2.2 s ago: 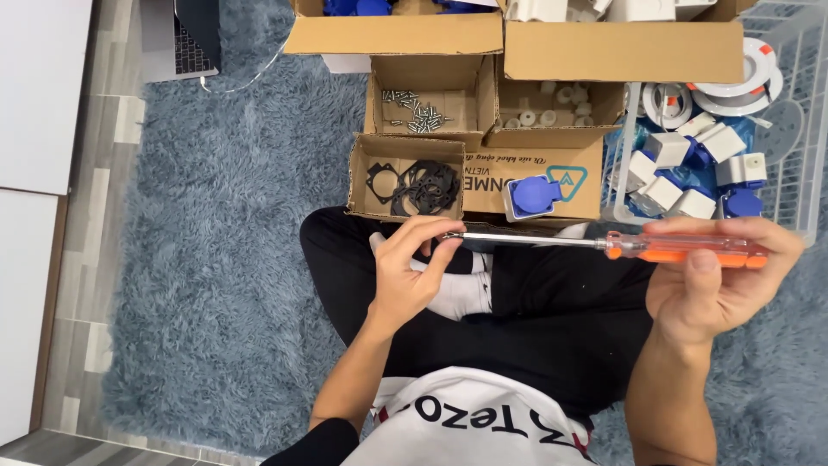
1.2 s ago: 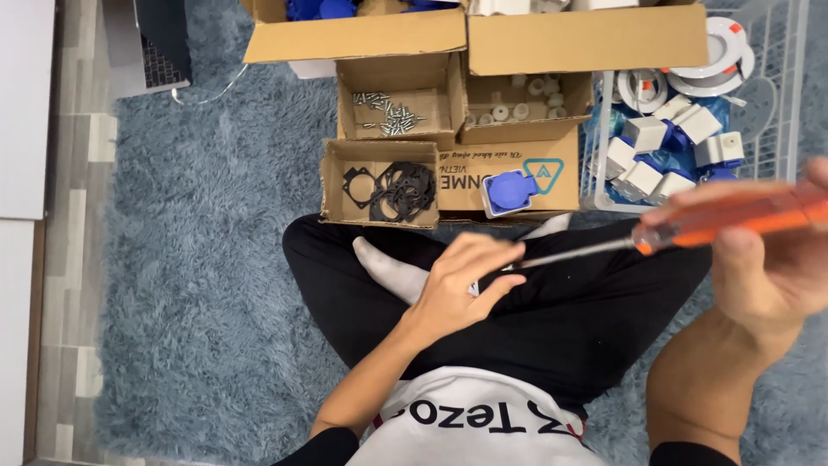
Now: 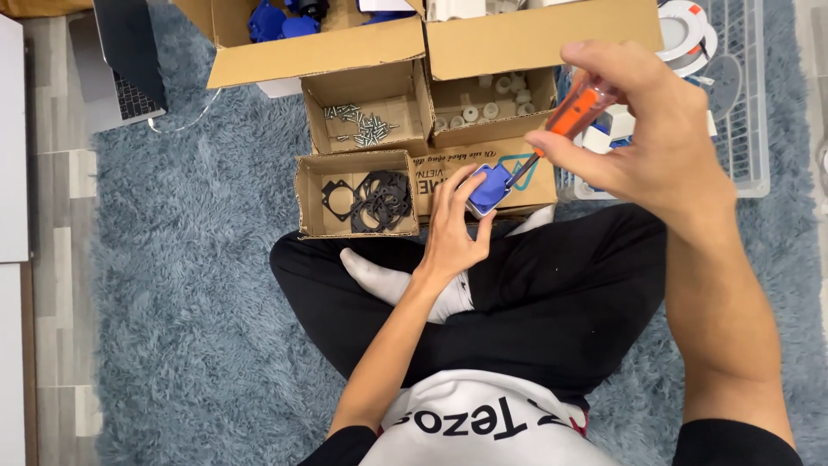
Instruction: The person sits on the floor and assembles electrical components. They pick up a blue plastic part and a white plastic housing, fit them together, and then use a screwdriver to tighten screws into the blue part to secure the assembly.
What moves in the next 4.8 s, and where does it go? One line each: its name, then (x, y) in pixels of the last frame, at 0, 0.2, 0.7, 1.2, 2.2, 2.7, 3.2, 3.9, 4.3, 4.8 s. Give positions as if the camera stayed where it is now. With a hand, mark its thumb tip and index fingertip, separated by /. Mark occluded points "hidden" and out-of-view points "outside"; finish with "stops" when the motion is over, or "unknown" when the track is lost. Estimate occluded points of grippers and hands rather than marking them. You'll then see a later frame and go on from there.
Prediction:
right hand: (530, 131)/(573, 55) (517, 126)/(584, 47) (579, 145)/(574, 56) (513, 122)/(571, 59) (518, 130)/(561, 67) (579, 147)/(556, 75) (515, 139)/(559, 73) (546, 142)/(557, 74) (503, 145)/(569, 79) (581, 146)/(556, 75)

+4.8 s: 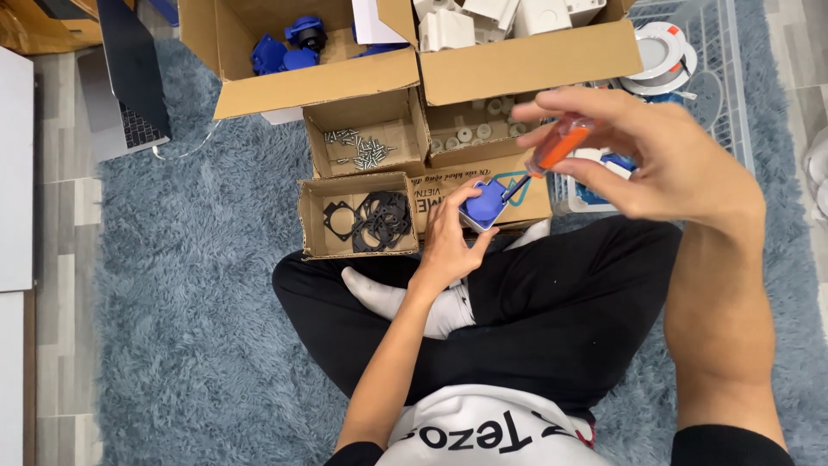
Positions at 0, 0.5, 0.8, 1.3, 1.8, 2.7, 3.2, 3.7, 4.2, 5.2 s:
orange-handled screwdriver: (550, 151) (547, 151) (544, 149) (542, 148) (580, 144) (415, 135) (497, 165) (571, 253) (567, 265) (604, 256)
small silver screw: hidden hidden hidden hidden hidden hidden (364, 137) (401, 235) (395, 259) (442, 285)
left hand: (496, 231)/(477, 194) (495, 231)/(478, 195) (495, 231)/(478, 195) (499, 231)/(475, 193) (499, 227)/(476, 193) (500, 223)/(473, 183) (504, 258)/(475, 217) (397, 261)/(379, 239) (387, 260)/(388, 253) (435, 285)/(437, 283)
right hand: (565, 164)/(538, 101) (497, 160)/(536, 110) (511, 167)/(528, 104) (523, 167)/(535, 103) (576, 132)/(619, 94) (421, 139)/(437, 126) (538, 180)/(562, 170) (643, 266)/(661, 249) (635, 274)/(650, 255) (652, 258)/(683, 226)

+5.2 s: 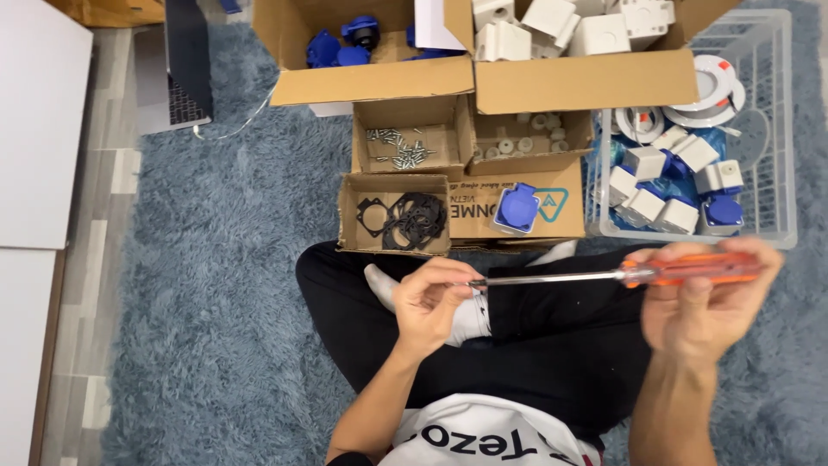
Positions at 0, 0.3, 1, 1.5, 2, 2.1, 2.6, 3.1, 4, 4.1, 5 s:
orange-handled screwdriver: (643, 273) (702, 258) (657, 180) (618, 174) (624, 170) (622, 169) (617, 170) (612, 175) (618, 184) (618, 184) (624, 164)
small silver screw: (475, 283) (516, 275) (549, 222) (551, 219) (546, 219) stops
left hand: (468, 283)/(471, 281) (506, 273)/(513, 256) (529, 230)/(524, 186) stops
right hand: (696, 280)/(729, 251) (771, 261)/(824, 204) (661, 182)/(725, 127) (616, 188)/(654, 121) (573, 172)/(658, 118) (584, 177)/(658, 113) (596, 190)/(639, 115) (576, 189)/(632, 125) (562, 184)/(648, 133) (558, 191)/(649, 134) (593, 159)/(665, 107)

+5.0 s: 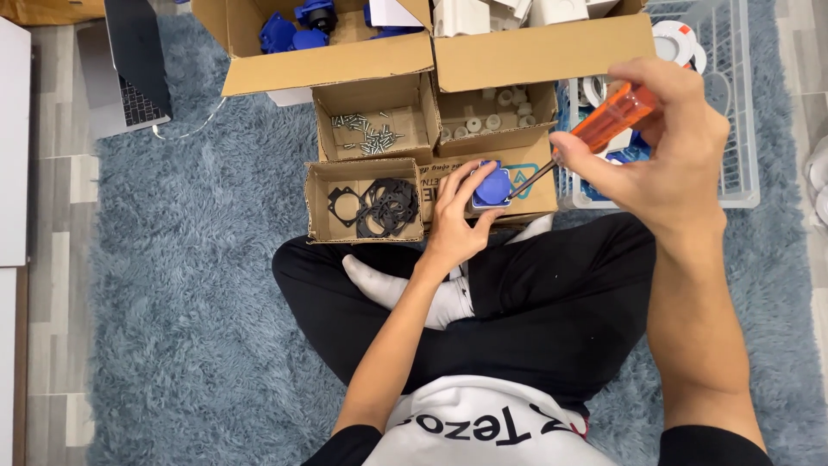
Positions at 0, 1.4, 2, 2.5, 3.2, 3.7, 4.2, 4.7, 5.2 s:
orange-handled screwdriver: (586, 135) (577, 145) (605, 162) (572, 159) (584, 155) (576, 156) (578, 176) (593, 146) (597, 146)
small silver screw: (508, 199) (506, 202) (490, 194) (467, 191) (486, 203) (502, 198) hidden hidden hidden
left hand: (501, 207)/(493, 167) (499, 206)/(493, 166) (497, 209)/(491, 170) (501, 207)/(490, 172) (497, 208)/(492, 170) (498, 208)/(492, 170) (496, 211)/(491, 172) (500, 209)/(493, 169) (501, 215)/(516, 174)
right hand: (556, 132)/(621, 73) (565, 142)/(590, 88) (593, 146)/(675, 101) (607, 167)/(630, 85) (555, 150)/(623, 89) (561, 172)/(598, 102) (522, 187)/(596, 136) (596, 171)/(630, 95) (563, 164)/(616, 95)

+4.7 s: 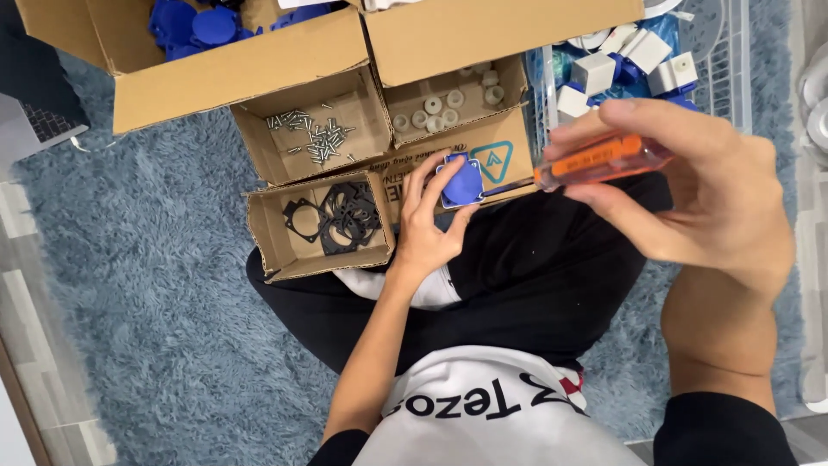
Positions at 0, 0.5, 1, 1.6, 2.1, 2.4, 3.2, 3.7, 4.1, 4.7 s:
orange-handled screwdriver: (569, 170) (574, 167) (583, 142) (575, 116) (576, 108) (569, 114) (573, 109) (555, 123) (579, 103) (565, 109)
blue socket with white housing: (459, 183) (463, 193) (470, 182) (473, 180) (476, 181) stops
left hand: (472, 202)/(458, 162) (474, 212)/(485, 167) (490, 197)/(477, 150) (490, 194)/(475, 156) (498, 196)/(486, 159) (499, 195)/(479, 155) (498, 196)/(483, 160) (498, 194)/(471, 164) (495, 197)/(487, 158) (504, 196)/(486, 158)
right hand: (575, 193)/(612, 111) (534, 187)/(594, 104) (564, 160)/(606, 75) (530, 146)/(585, 59) (580, 123)/(570, 47) (528, 137)/(552, 62) (548, 136)/(554, 59) (492, 132)/(537, 64) (569, 123)/(556, 44) (513, 113)/(549, 54)

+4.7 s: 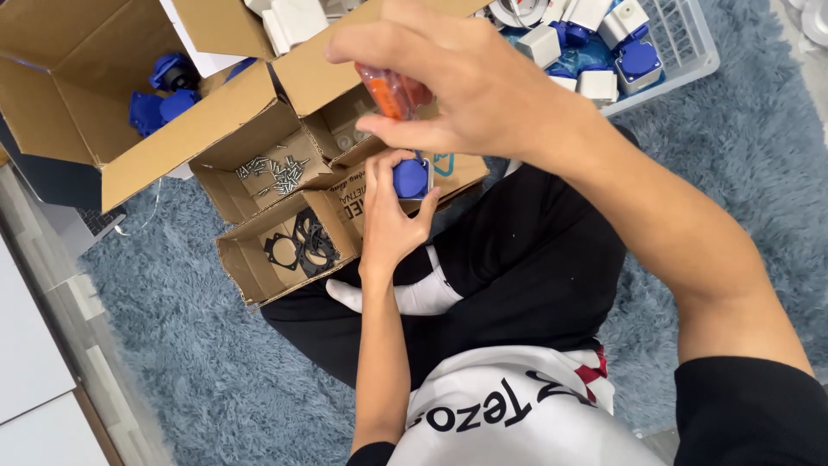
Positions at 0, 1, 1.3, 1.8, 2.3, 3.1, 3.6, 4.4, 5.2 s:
orange-handled screwdriver: (395, 100) (387, 108) (395, 106) (386, 101) (403, 127) (387, 150) (375, 158) (381, 149) (515, 47)
blue socket with white housing: (411, 179) (412, 177) (409, 178) (403, 181) (396, 177) (394, 181) (394, 180) (396, 179) (377, 182)
left hand: (437, 189)/(411, 158) (437, 187)/(410, 157) (438, 187)/(410, 156) (433, 192)/(394, 164) (407, 194)/(388, 156) (397, 198)/(384, 162) (403, 199)/(384, 163) (413, 193)/(382, 165) (515, 362)/(519, 347)
right hand: (359, 115)/(343, 60) (363, 138)/(331, 80) (352, 140)/(350, 70) (386, 124)/(330, 63) (345, 169)/(364, 86) (356, 162)/(342, 104) (392, 171)/(328, 118) (388, 160)/(341, 105) (598, 16)/outside

